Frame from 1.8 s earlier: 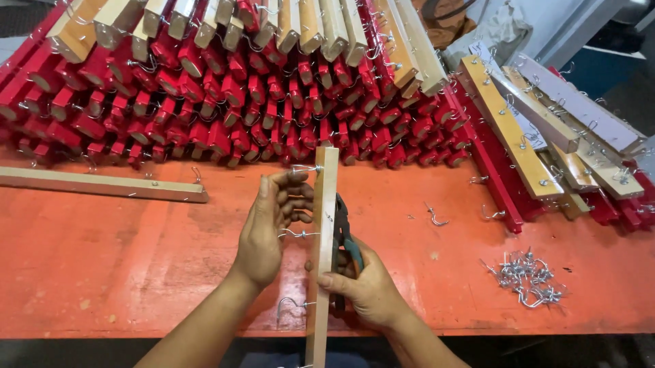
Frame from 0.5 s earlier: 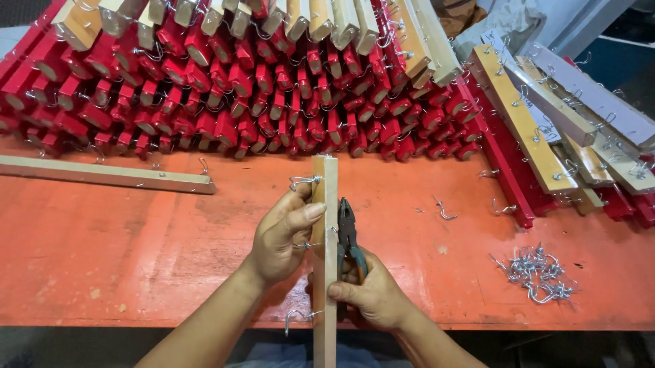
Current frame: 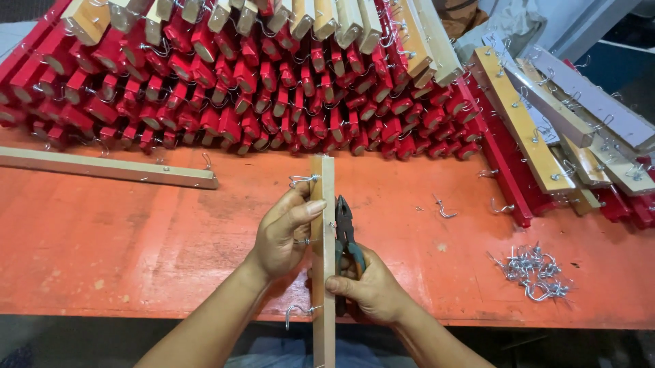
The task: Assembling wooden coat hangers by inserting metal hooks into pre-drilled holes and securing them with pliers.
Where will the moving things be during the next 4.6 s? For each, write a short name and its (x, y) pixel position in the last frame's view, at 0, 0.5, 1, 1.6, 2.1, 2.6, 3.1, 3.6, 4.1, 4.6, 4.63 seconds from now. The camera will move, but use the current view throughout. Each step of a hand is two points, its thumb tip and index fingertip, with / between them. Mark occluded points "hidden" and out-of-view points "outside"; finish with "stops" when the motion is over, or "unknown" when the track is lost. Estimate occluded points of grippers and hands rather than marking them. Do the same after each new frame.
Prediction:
wooden hanger bar with metal hooks: (323, 264) (323, 270) (323, 272) (321, 271) (325, 261) (326, 264) (336, 252) (312, 245) (322, 243) (324, 236) (324, 235)
pliers with teal handles: (346, 240) (346, 243) (346, 244) (343, 241) (347, 235) (348, 235) (367, 219) (355, 217) (344, 226) stops
left hand: (319, 205)/(328, 195) (322, 208)/(329, 197) (323, 208)/(331, 198) (319, 203)/(330, 194) (317, 196)/(334, 187) (324, 200)/(334, 185) (311, 176)/(348, 177) (304, 199)/(305, 208) (333, 232)/(332, 224) (330, 251)/(318, 209) (327, 255)/(319, 209)
right hand: (327, 284)/(326, 260) (326, 284)/(331, 267) (326, 284)/(329, 267) (326, 279)/(325, 269) (330, 270)/(325, 267) (331, 271)/(329, 267) (349, 236)/(330, 235) (349, 235)/(349, 232) (360, 227)/(368, 200) (351, 197)/(361, 233) (351, 200)/(360, 235)

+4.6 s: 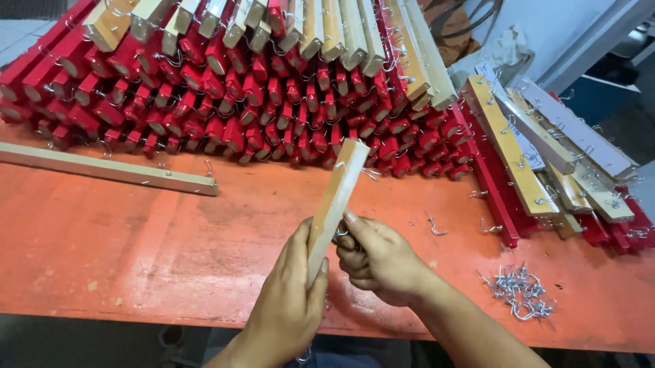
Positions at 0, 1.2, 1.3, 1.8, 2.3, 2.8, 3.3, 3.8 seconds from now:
wooden hanger bar with metal hooks: (320, 243) (322, 263) (322, 264) (329, 270) (324, 260) (324, 257) (327, 261) (322, 265)
left hand: (322, 264)/(316, 218) (330, 276)/(338, 243) (330, 276)/(337, 241) (332, 287)/(337, 250) (330, 268)/(335, 234) (330, 270)/(335, 240) (329, 273)/(335, 242) (324, 276)/(331, 250)
right hand: (348, 211)/(354, 246) (349, 263)/(363, 261) (341, 264)/(356, 264) (346, 268)/(351, 265) (359, 260)/(351, 239) (358, 263)/(361, 259) (356, 261)/(363, 274) (348, 266)/(355, 280)

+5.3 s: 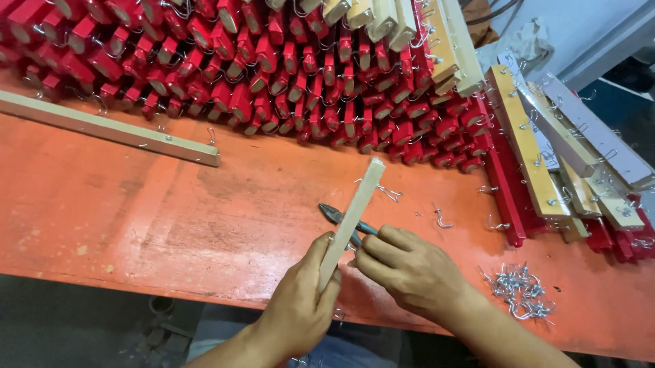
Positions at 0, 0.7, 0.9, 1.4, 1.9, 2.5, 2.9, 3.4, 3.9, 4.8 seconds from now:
wooden hanger bar with metal hooks: (333, 259) (335, 260) (330, 259) (330, 259) (322, 256) (320, 256) (297, 267) (295, 269) (291, 274) (277, 265)
pliers with teal handles: (354, 226) (354, 226) (354, 226) (354, 226) (354, 226) (354, 226) (354, 226) (354, 226) (354, 226) (355, 263)
left hand: (337, 270)/(342, 241) (339, 274)/(347, 249) (341, 272)/(350, 251) (342, 274)/(352, 262) (339, 268)/(344, 275) (294, 232)/(302, 250) (258, 248)/(327, 197) (287, 211)/(313, 220) (281, 221)/(301, 217) (265, 225)/(294, 202)
right hand: (367, 259)/(369, 266) (371, 246)/(364, 267) (367, 249)/(365, 272) (356, 265)/(377, 283) (361, 277)/(366, 249) (331, 259)/(316, 242) (296, 280)/(287, 256) (290, 287)/(282, 255) (289, 286)/(289, 258) (361, 268)/(341, 269)

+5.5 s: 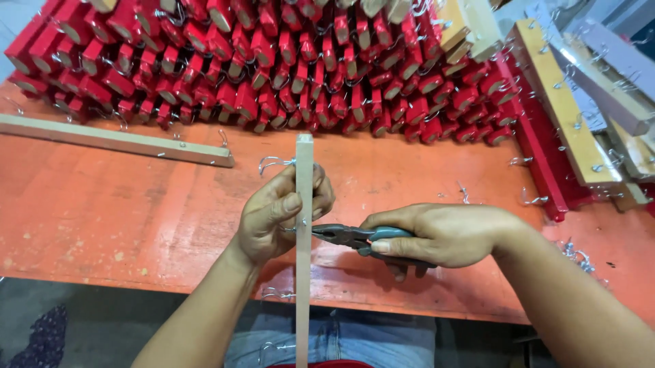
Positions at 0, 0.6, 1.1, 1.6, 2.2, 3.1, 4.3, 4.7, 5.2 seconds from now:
wooden hanger bar with metal hooks: (304, 250) (289, 272) (309, 238) (353, 196) (386, 146) (334, 158) (340, 163) (324, 157) (334, 117)
pliers with teal handles: (368, 240) (333, 293) (349, 290) (417, 241) (451, 169) (383, 190) (398, 168) (369, 197) (385, 184)
left hand: (299, 198)/(318, 181) (275, 205)/(289, 197) (269, 121)/(316, 143) (291, 174)/(295, 112) (344, 201)/(352, 135) (338, 152)/(338, 151) (353, 171)/(346, 158) (332, 162)/(327, 154) (321, 94)/(340, 107)
right hand: (377, 245)/(358, 256) (340, 258)/(353, 320) (336, 298)/(322, 281) (366, 287)/(362, 258) (383, 242)/(376, 214) (382, 232)/(365, 234) (401, 204)/(406, 228) (377, 216)/(387, 275) (366, 238)/(372, 211)

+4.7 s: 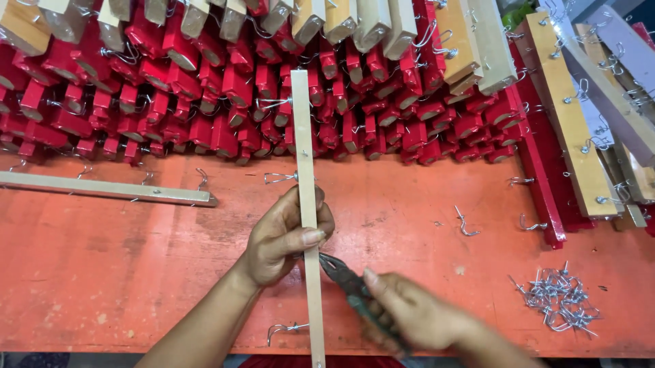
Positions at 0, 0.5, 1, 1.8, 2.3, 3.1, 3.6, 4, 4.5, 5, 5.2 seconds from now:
wooden hanger bar with metal hooks: (309, 223) (318, 192) (396, 248) (468, 217) (356, 271) (317, 277) (328, 282) (338, 291) (320, 287) (315, 273) (316, 268)
pliers with teal handles: (358, 293) (373, 264) (470, 265) (496, 212) (387, 288) (344, 298) (353, 308) (365, 313) (364, 281) (357, 259) (367, 287)
left hand: (318, 234)/(313, 215) (303, 167)/(325, 178) (371, 204)/(370, 194) (294, 313)/(326, 311) (305, 254)/(308, 255) (339, 325)/(324, 242) (350, 307)/(340, 262) (361, 337)/(344, 251) (336, 279)/(331, 267) (333, 257)/(318, 262) (337, 253)/(310, 256)
right hand: (368, 274)/(378, 335) (357, 289)/(362, 257) (429, 350)/(424, 238) (439, 271)/(397, 234) (347, 322)/(347, 296) (310, 355)/(303, 306) (320, 351)/(332, 317) (330, 344)/(327, 304) (359, 285)/(353, 274) (349, 272)/(358, 240) (353, 281)/(373, 240)

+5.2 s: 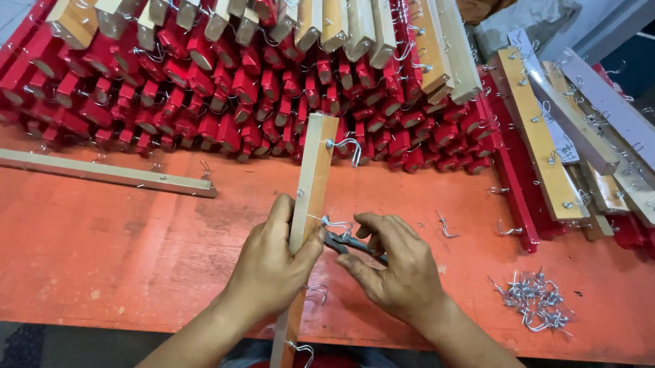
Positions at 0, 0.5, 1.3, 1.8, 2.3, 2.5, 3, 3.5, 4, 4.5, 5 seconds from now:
wooden hanger bar with metal hooks: (302, 243) (303, 244) (317, 244) (329, 250) (328, 249) (331, 249) (332, 254) (330, 256) (333, 257) (336, 259) (338, 254)
left hand: (321, 230)/(297, 233) (324, 234)/(299, 238) (329, 257)/(326, 252) (336, 258)/(330, 248) (335, 258)/(335, 248) (337, 257)/(334, 249) (338, 264)/(336, 254) (336, 265)/(337, 257) (340, 269)/(348, 261) (339, 272)/(349, 264) (342, 267)/(348, 255)
right hand: (335, 256)/(354, 220) (347, 226)/(340, 240) (358, 243)/(367, 260) (369, 239)/(372, 240) (365, 238)/(372, 239) (361, 246)/(370, 250) (368, 242)/(372, 241) (353, 255)/(371, 253) (365, 237)/(369, 271) (368, 227)/(366, 262) (371, 249)/(364, 233)

